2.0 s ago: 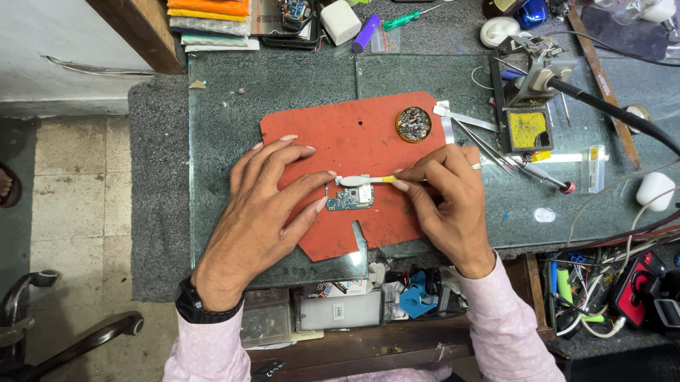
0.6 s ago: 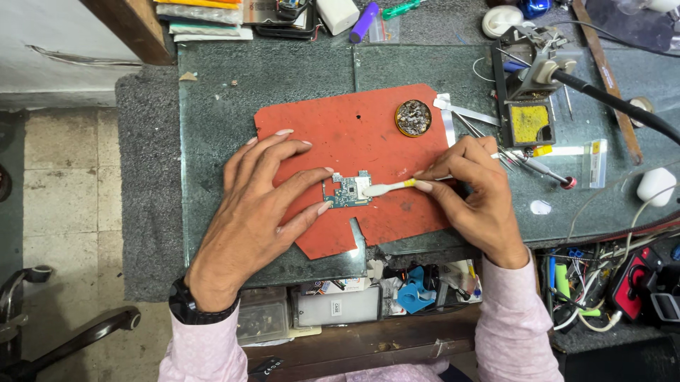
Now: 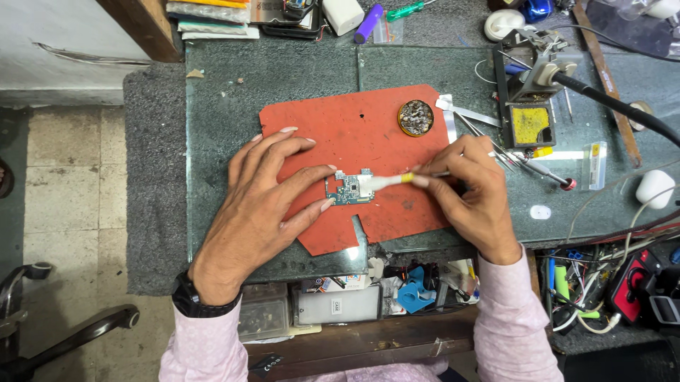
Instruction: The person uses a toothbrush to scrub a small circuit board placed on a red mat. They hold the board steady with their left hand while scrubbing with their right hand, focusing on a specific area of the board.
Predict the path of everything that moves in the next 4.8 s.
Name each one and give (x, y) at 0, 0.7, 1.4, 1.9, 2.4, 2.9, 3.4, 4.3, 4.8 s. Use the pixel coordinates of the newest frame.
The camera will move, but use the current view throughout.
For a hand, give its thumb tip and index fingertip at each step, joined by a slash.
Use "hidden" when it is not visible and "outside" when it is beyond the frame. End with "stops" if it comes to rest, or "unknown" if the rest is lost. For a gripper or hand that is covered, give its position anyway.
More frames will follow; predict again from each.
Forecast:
white and yellow toothbrush: (407, 178) (397, 192) (388, 192) (375, 200) (376, 200) (378, 198) (377, 195) (389, 187) (389, 209)
left hand: (327, 209)/(330, 177) (321, 204)/(323, 185) (319, 201)/(323, 182) (312, 200)/(324, 181) (312, 200)/(323, 180) (314, 199)/(324, 178) (316, 198)/(325, 179) (319, 199)/(326, 180) (325, 203)/(326, 180)
right hand: (417, 183)/(420, 175) (408, 194)/(408, 188) (395, 193)/(395, 188) (389, 197)/(392, 196) (389, 197)/(390, 193) (391, 197)/(390, 192) (388, 197)/(391, 191) (401, 188)/(399, 183) (418, 237)/(397, 206)

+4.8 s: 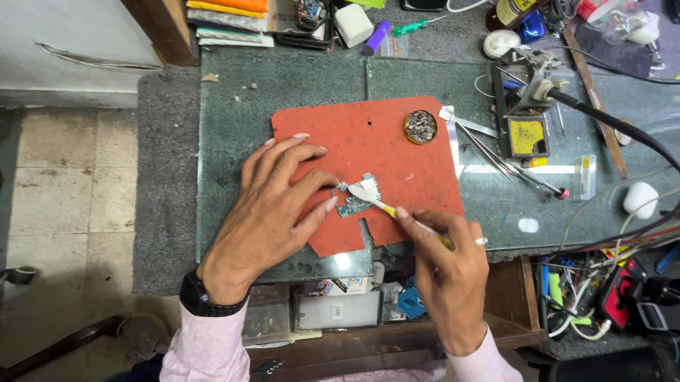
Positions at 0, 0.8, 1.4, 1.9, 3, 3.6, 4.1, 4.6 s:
white and yellow toothbrush: (392, 212) (367, 235) (368, 223) (366, 215) (383, 238) (367, 211) (365, 229) (369, 244)
left hand: (331, 206)/(332, 183) (338, 221)/(331, 187) stops
right hand: (419, 240)/(400, 210) (381, 279)/(372, 232) (380, 262)/(374, 223) (383, 262)/(378, 225) (391, 268)/(386, 231) (381, 256)/(377, 221) (378, 266)/(373, 231) (379, 275)/(375, 240)

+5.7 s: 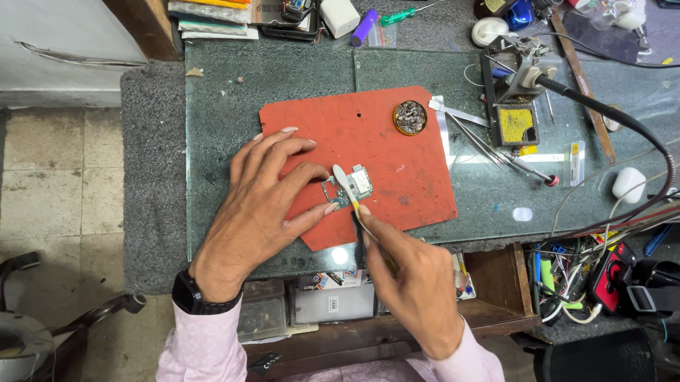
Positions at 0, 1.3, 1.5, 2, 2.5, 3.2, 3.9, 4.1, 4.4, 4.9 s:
white and yellow toothbrush: (357, 208) (360, 206) (369, 232) (362, 214) (359, 209) (360, 214) (373, 230) (370, 221) (365, 206) (372, 213)
right hand: (373, 249)/(368, 217) (377, 245)/(371, 213) (381, 263)/(371, 221) (377, 254)/(371, 220) (376, 252)/(370, 219) (374, 253)/(368, 216) (384, 266)/(376, 226) (386, 261)/(377, 222) (382, 250)/(374, 212) (385, 249)/(379, 216)

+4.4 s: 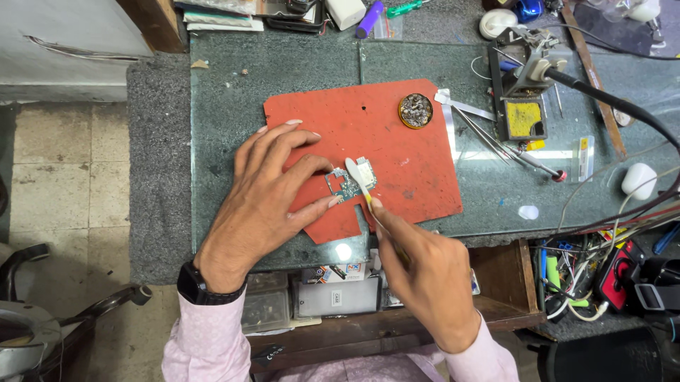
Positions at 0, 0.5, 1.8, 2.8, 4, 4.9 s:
white and yellow toothbrush: (369, 199) (375, 206) (391, 156) (382, 165) (375, 170) (373, 172)
small green circuit board: (352, 180) (350, 182) (337, 168) (342, 172) stops
left hand: (332, 207)/(325, 173) (331, 208)/(325, 173) (349, 207)/(318, 170) (338, 206)/(323, 153) stops
right hand: (386, 243)/(378, 205) (389, 242)/(383, 210) (398, 151)/(400, 144) (384, 159)/(405, 166) (383, 166)/(406, 169) (386, 165)/(409, 168)

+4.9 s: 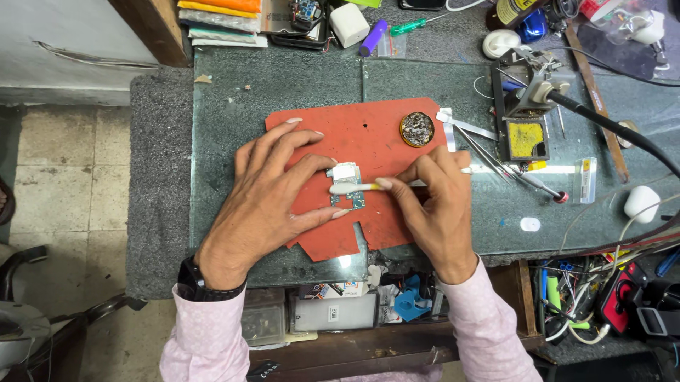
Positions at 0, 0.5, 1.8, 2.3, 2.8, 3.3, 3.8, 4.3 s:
white and yellow toothbrush: (377, 187) (393, 180) (375, 183) (388, 183) (376, 184) (388, 184) (378, 189) (377, 190)

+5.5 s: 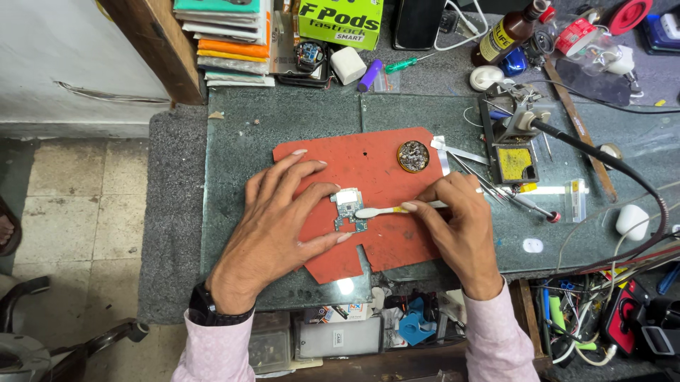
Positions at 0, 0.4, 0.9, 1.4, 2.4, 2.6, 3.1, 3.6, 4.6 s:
white and yellow toothbrush: (399, 209) (404, 226) (381, 240) (379, 250) (374, 233) (377, 251) (374, 234) (372, 222) (368, 207)
right hand: (404, 207)/(422, 205) (425, 243)/(408, 214) (394, 269)/(387, 233) (391, 281)/(382, 243) (386, 268)/(378, 237) (385, 277)/(377, 245) (384, 263)/(377, 230) (380, 253)/(374, 220) (378, 235)/(371, 206)

